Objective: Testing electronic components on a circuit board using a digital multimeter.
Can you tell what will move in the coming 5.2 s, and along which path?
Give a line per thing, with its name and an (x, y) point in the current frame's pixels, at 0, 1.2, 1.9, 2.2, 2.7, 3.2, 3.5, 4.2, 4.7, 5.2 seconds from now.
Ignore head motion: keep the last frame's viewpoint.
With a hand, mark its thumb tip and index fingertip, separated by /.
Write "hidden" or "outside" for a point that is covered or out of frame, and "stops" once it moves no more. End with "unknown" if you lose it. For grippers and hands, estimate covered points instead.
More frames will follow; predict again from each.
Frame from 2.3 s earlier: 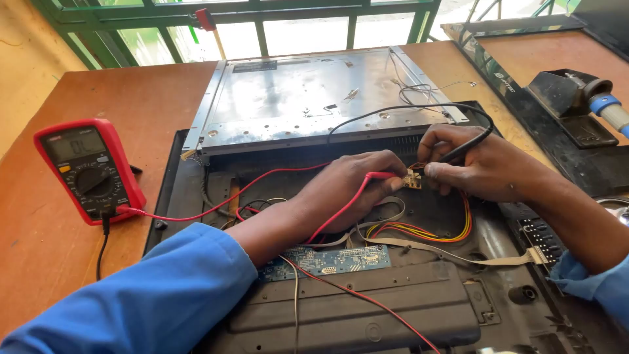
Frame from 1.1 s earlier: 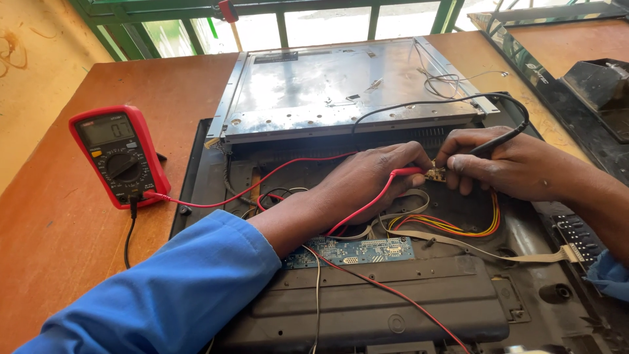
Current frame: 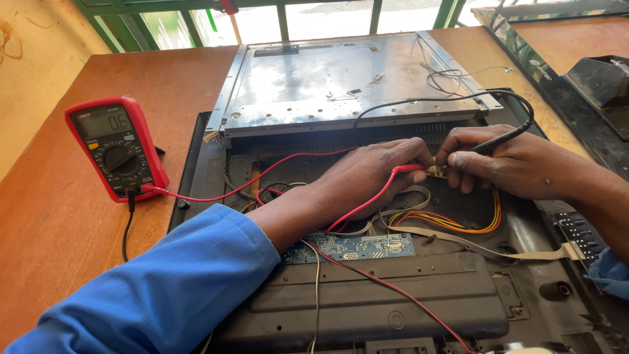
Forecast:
right hand: (454, 158)/(440, 173) (452, 157)/(442, 169) (450, 159)/(446, 168) (448, 158)/(440, 165) (444, 154)/(446, 170) stops

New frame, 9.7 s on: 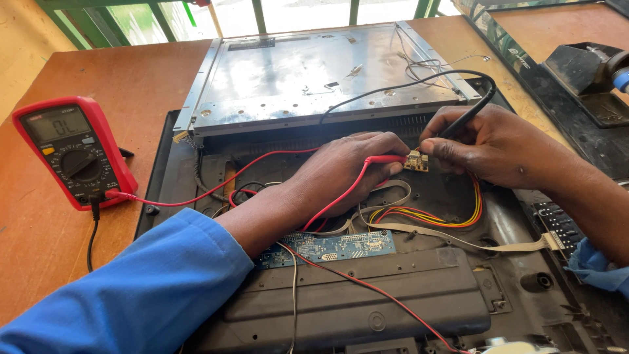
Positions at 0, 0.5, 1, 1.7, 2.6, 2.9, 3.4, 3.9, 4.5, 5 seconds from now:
red multimeter probe: (386, 159) (384, 155) (378, 147) (393, 165) stops
left hand: (401, 169)/(405, 159) (400, 164)/(403, 159) (404, 156)/(394, 158) (409, 174)/(398, 170) (407, 172)/(397, 171) stops

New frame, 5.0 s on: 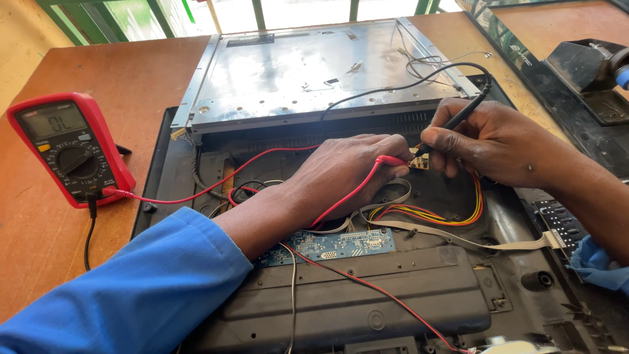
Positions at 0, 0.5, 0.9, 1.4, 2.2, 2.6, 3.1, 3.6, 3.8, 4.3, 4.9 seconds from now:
black multimeter probe: (455, 122) (459, 126) (466, 131) stops
left hand: (407, 169)/(393, 168) (406, 171)/(400, 168) (406, 169)/(398, 167) (406, 171)/(397, 170) (404, 172)/(399, 169) (409, 172)/(397, 170) (406, 167)/(397, 162) (409, 165)/(408, 157) stops

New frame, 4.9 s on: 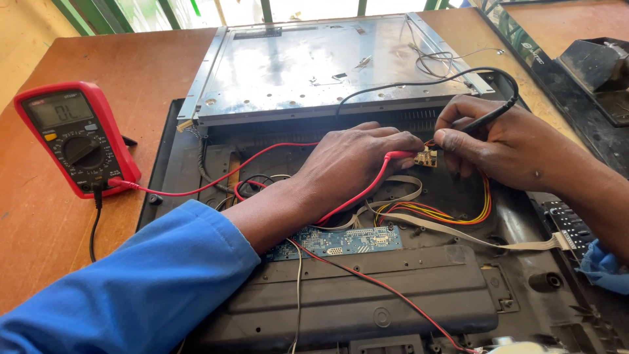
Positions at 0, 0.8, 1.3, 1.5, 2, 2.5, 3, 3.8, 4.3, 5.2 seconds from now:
black multimeter probe: (477, 125) (473, 128) (474, 128) (475, 126) (459, 183) (450, 195) stops
right hand: (437, 136)/(446, 148) (438, 136)/(437, 153) (436, 138)/(439, 155) (437, 137)/(440, 152) (456, 195)/(429, 195) (446, 217)/(411, 218) (440, 212)/(410, 215) stops

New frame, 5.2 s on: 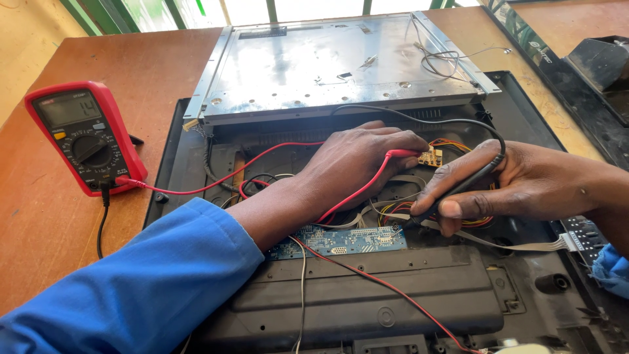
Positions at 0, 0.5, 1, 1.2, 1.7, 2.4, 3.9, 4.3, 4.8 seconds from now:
red multimeter probe: (403, 153) (403, 153) (400, 150) (395, 147) stops

